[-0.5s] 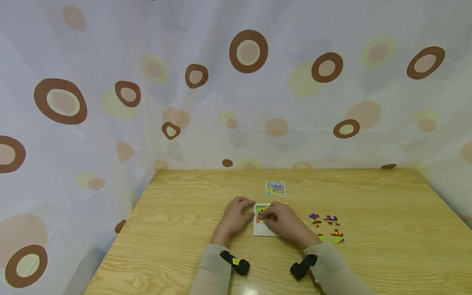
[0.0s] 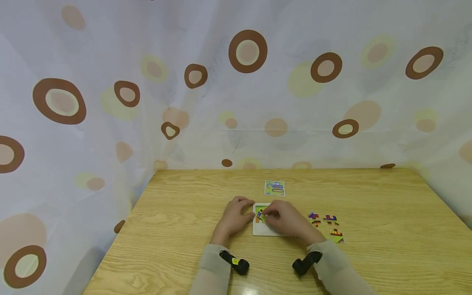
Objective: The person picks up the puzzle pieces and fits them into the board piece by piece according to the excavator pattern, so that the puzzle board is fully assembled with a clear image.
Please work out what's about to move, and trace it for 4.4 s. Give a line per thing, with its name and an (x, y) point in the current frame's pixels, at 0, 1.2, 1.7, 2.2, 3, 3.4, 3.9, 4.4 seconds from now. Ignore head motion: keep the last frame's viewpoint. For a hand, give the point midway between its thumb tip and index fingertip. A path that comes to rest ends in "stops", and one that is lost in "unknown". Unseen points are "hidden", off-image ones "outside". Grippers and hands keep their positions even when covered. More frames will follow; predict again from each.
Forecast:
purple and red puzzle piece with orange tab: (314, 219) (314, 219) (314, 219) (314, 219) (315, 219) (312, 215) (307, 214) (300, 212)
right hand: (269, 214) (296, 202) (307, 202) (313, 208) (314, 214) (312, 212) (309, 210) (302, 209)

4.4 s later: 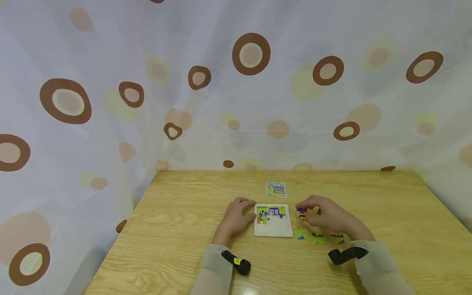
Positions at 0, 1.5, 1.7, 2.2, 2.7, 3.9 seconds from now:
purple and red puzzle piece with orange tab: (302, 213) (273, 217) (272, 218) stops
right hand: (303, 210) (278, 215) stops

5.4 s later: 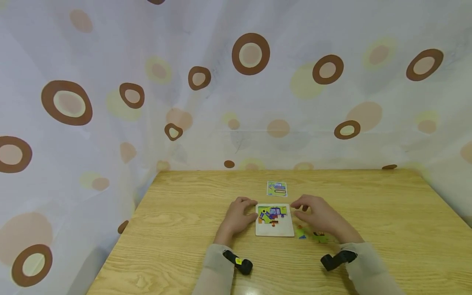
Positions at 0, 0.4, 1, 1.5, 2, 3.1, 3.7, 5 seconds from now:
purple, red and green puzzle piece: (333, 220) (333, 220) (333, 220) (333, 220) (334, 220) (329, 214) (315, 208) (283, 213)
right hand: (295, 207) (307, 207) (326, 206) (329, 212) (333, 215) (328, 212) (317, 207) (287, 211)

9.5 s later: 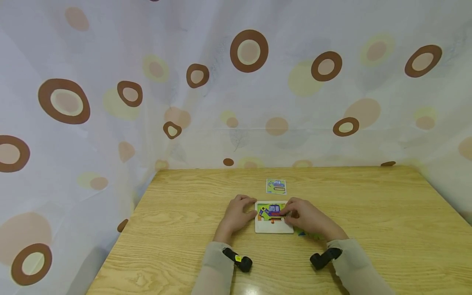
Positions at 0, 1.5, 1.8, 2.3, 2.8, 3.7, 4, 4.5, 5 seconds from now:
green puzzle piece with blue corner: (300, 232) (300, 232) (300, 232) (300, 231) (299, 229) (292, 222) (286, 220) (277, 219) (269, 222)
right hand: (285, 214) (302, 218) (302, 223) (301, 225) (299, 224) (294, 219) (287, 217) (279, 217) (272, 218)

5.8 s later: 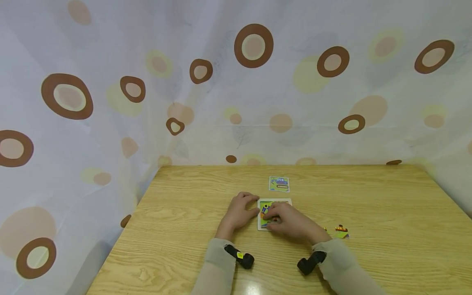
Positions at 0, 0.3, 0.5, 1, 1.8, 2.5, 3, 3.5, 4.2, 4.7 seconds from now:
right hand: (268, 220) (268, 220) (268, 220) (268, 219) (269, 221) (277, 218) (291, 214) (303, 213) (316, 217) (320, 225)

